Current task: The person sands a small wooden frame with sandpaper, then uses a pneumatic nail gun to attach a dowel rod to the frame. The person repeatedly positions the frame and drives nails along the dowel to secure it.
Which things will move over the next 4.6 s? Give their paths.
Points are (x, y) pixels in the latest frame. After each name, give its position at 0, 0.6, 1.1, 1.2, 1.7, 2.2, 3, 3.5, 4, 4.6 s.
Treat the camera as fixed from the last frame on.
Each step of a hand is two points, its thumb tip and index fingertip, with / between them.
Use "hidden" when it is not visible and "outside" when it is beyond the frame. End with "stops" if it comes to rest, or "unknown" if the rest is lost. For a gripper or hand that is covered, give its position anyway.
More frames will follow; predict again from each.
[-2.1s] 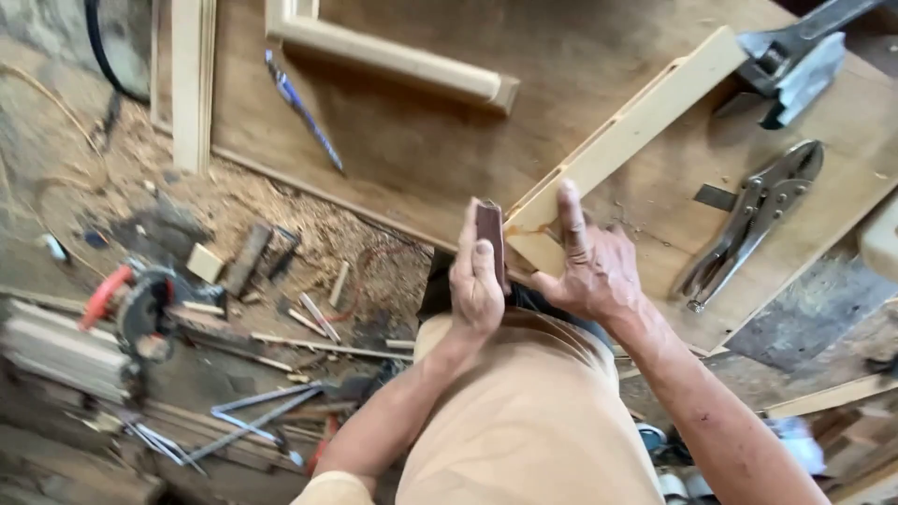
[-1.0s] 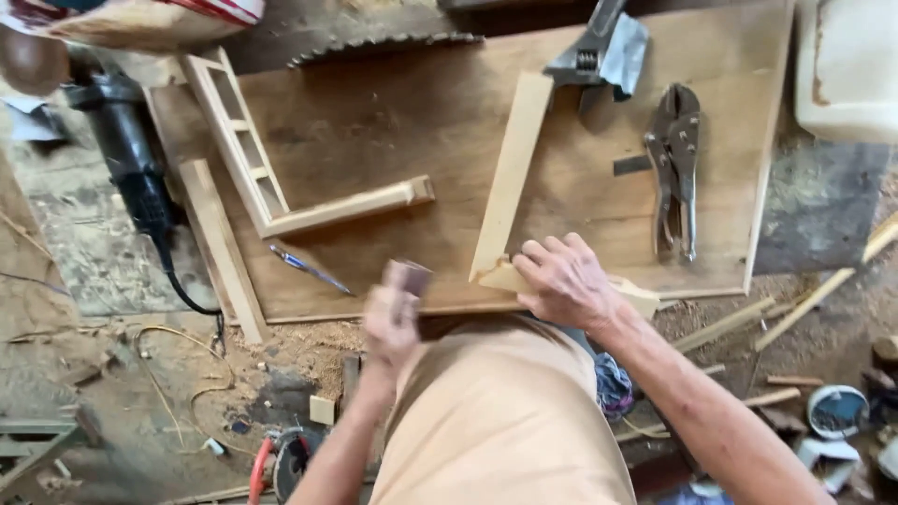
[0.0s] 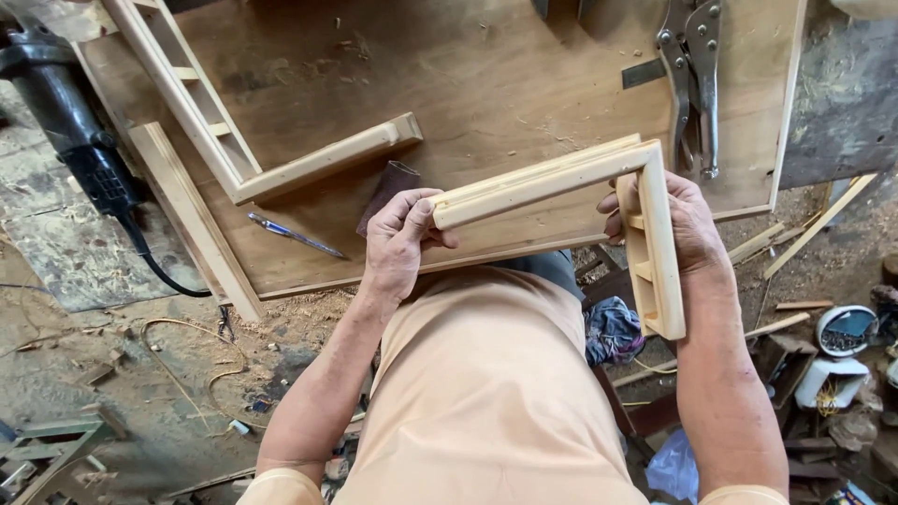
L-shaped wooden rail frame: (589, 168) (584, 165) (548, 151) (542, 147) (508, 121) (594, 167) (498, 121) (496, 122) (528, 131) (500, 121)
blue-gray sandpaper piece: outside outside outside outside outside (539, 70) (426, 238) (442, 230) (505, 132) (420, 253)
left hand: (426, 200)/(439, 191) (418, 196)/(424, 183) (434, 225)/(442, 210) (436, 231)/(444, 214) (470, 137)/(478, 125) outside (425, 220)/(431, 200) (450, 206)/(447, 187) (497, 139)/(498, 123) (437, 234)/(433, 228)
right hand: (633, 185)/(618, 186) (669, 152)/(632, 146) (575, 133)/(617, 150) (574, 127)/(615, 148) (521, 135)/(541, 126) (671, 103)/(672, 88) (526, 161)/(550, 148) (530, 157)/(556, 140) (529, 159)/(554, 141) (540, 144)/(558, 137)

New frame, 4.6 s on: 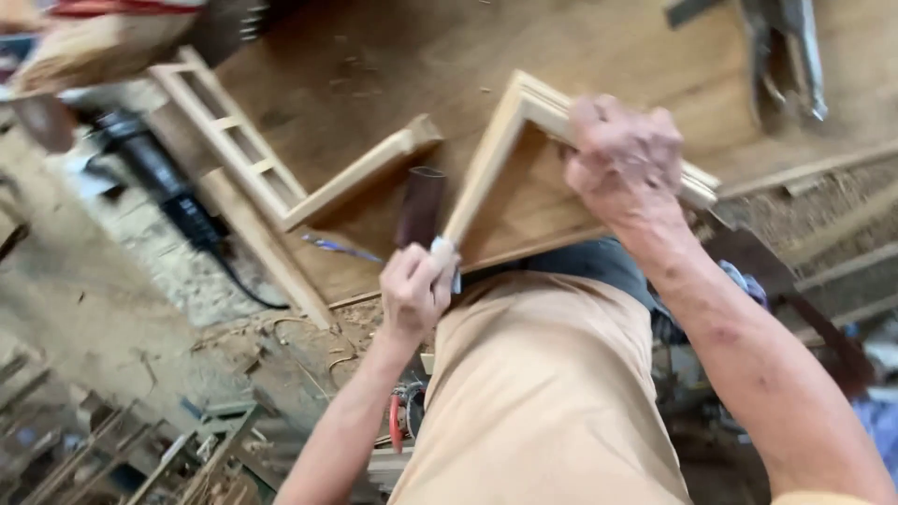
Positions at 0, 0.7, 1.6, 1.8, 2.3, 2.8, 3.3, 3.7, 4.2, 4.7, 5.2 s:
L-shaped wooden rail frame: (516, 105) (524, 100) (636, 242) (640, 200) (620, 196) (626, 195) (620, 199) (618, 193) (640, 152) (680, 158) (646, 143)
blue-gray sandpaper piece: (446, 262) (459, 264) (440, 283) (510, 238) (499, 248) (544, 204) (537, 216) (476, 274) (567, 163) (689, 123) (580, 203)
left hand: (459, 242)/(453, 238) (453, 237)/(455, 223) (459, 288)/(451, 262) (509, 240)/(500, 232) (495, 247)/(486, 251) (541, 203)/(540, 202) (527, 227)/(541, 212) (476, 267)/(478, 263) (570, 165)/(562, 170) (662, 130)/(657, 129) (594, 189)/(605, 178)
right hand: (568, 122)/(587, 110) (562, 129)/(590, 116) (673, 213)/(703, 237) (688, 198)/(705, 210) (662, 198)/(675, 160) (663, 206)/(674, 166) (665, 207)/(675, 166) (664, 197)/(681, 178) (665, 178)/(694, 160) (663, 179)/(701, 159) (673, 186)/(695, 164)

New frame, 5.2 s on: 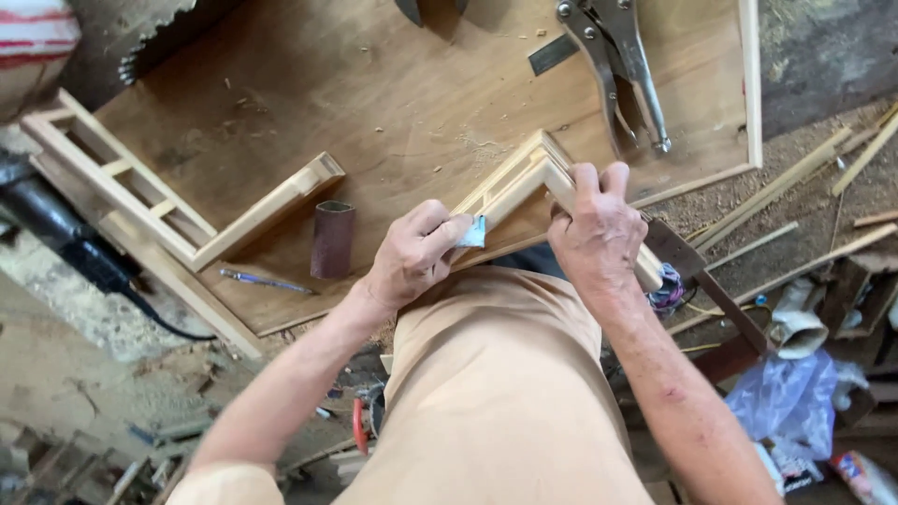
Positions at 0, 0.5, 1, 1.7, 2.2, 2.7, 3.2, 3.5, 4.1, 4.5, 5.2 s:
L-shaped wooden rail frame: (530, 168) (511, 183) (490, 232) (514, 217) (603, 208) (634, 343) outside outside outside outside (503, 484)
blue-gray sandpaper piece: (471, 231) (365, 360) (386, 318) (390, 305) (390, 279) (336, 184) stops
left hand: (474, 224)/(482, 213) (352, 368)/(363, 360) (366, 344)/(373, 350) (379, 328)/(384, 335) (382, 302)/(382, 297) (606, 384)/(594, 330) (626, 377)/(617, 354) (583, 474)/(585, 390) (532, 456)/(544, 461) (525, 464)/(537, 471) (518, 378)/(508, 367)
right hand: (557, 206)/(571, 187) (556, 206)/(581, 187) (496, 267)/(496, 267) (514, 263)/(536, 223) (660, 240)/(661, 214) (689, 281)/(661, 298) outside outside (594, 499)/(505, 473) outside outside

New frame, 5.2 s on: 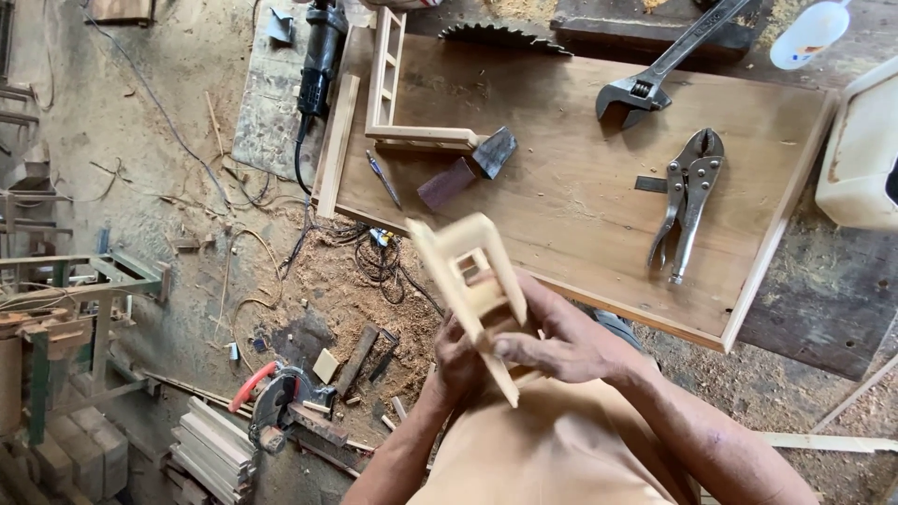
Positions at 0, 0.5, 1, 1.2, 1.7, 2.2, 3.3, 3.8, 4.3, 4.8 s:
L-shaped wooden rail frame: (480, 292) (543, 256) (757, 318) (741, 311) (714, 317) (675, 304) (648, 280) (665, 270) (649, 252) (647, 250)
maroon sandpaper roll: (446, 185) (446, 185) (446, 185) (446, 185) (446, 185) (446, 185) (446, 185) (448, 171) (516, 263) (561, 248)
left hand: (490, 328)/(490, 317) (467, 268)/(439, 237) (590, 309)/(593, 283) (584, 302)/(590, 280) (529, 273)/(525, 244) (561, 288)/(559, 254) (527, 260)/(541, 244) (457, 173)/(456, 162) (511, 247)/(511, 233) (545, 238)/(536, 241)
right hand: (481, 333)/(468, 298) (564, 273)/(552, 241) (663, 333)/(654, 309) (651, 319)/(638, 296) (686, 338)/(731, 278) (672, 316)/(710, 271) (663, 304)/(691, 254) (580, 284)/(592, 256) (580, 228)/(573, 214) (582, 225)/(574, 211)

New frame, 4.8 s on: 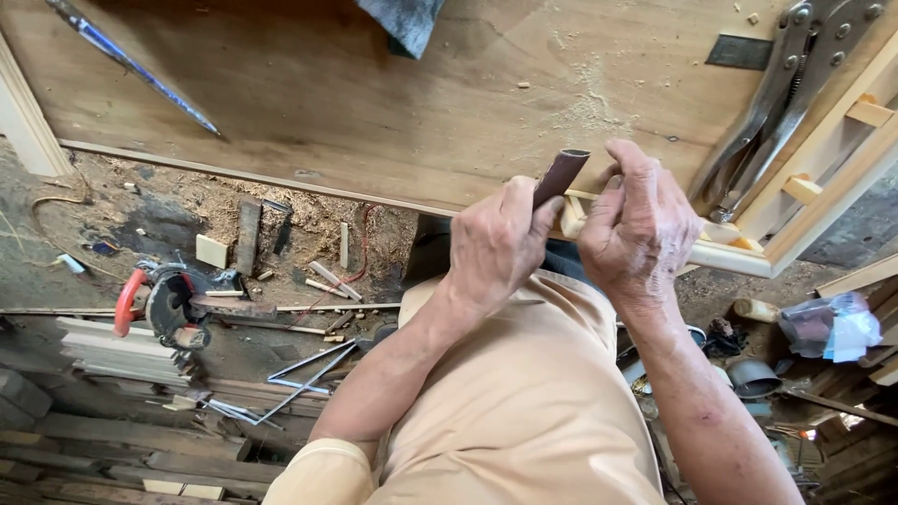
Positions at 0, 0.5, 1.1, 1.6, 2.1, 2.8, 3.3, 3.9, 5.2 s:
maroon sandpaper roll: (557, 180) (554, 198) (523, 189) (559, 181) (567, 179) (548, 197) (545, 206) (564, 148) (580, 178)
left hand: (554, 202)/(533, 204) (564, 196)/(544, 205) (538, 193)/(511, 195) (557, 203)/(533, 214) (565, 191)/(544, 200) (541, 211)/(533, 195) (552, 205)/(535, 182) (566, 151)/(535, 147) (550, 190)/(578, 166)
right hand: (619, 174)/(606, 146) (607, 191)/(604, 181) (611, 194)/(609, 193) (610, 195)/(608, 199) stops

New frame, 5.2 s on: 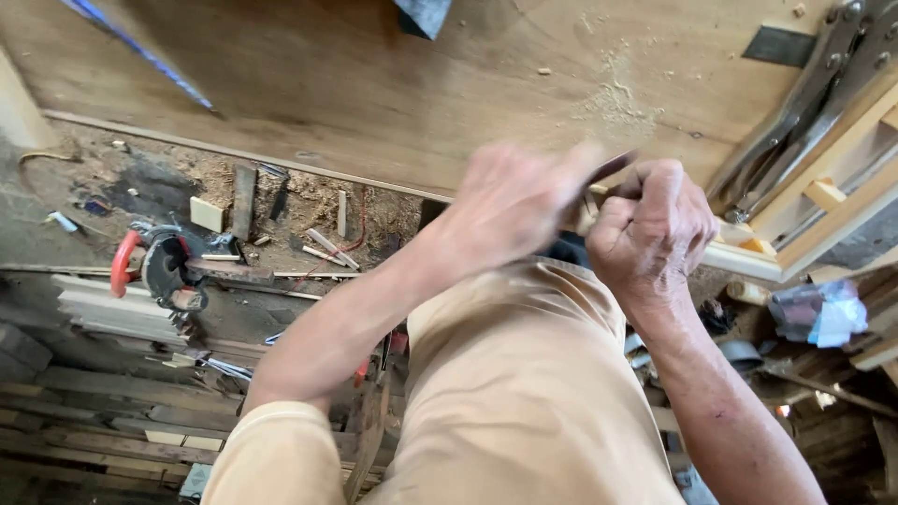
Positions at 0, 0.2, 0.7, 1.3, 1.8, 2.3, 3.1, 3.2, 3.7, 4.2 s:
L-shaped wooden rail frame: (772, 260) (774, 262) (775, 259) (787, 270) (786, 264) (797, 269) (794, 267) (795, 269) (788, 265) (784, 275)
maroon sandpaper roll: (600, 175) (523, 187) (564, 196) outside outside stops
blue-gray sandpaper piece: (422, 14) (422, 14) (422, 14) (422, 14) (519, 202) (580, 214) (591, 200) (592, 199) (579, 199) (577, 207)
left hand: (569, 189)/(600, 165) (528, 214)/(504, 198) (575, 191)/(547, 180) outside (521, 180)/(524, 168) (563, 196)/(584, 191) (587, 191)/(597, 186) (585, 197)/(597, 189) (576, 200)/(572, 198) (573, 199)/(562, 197)

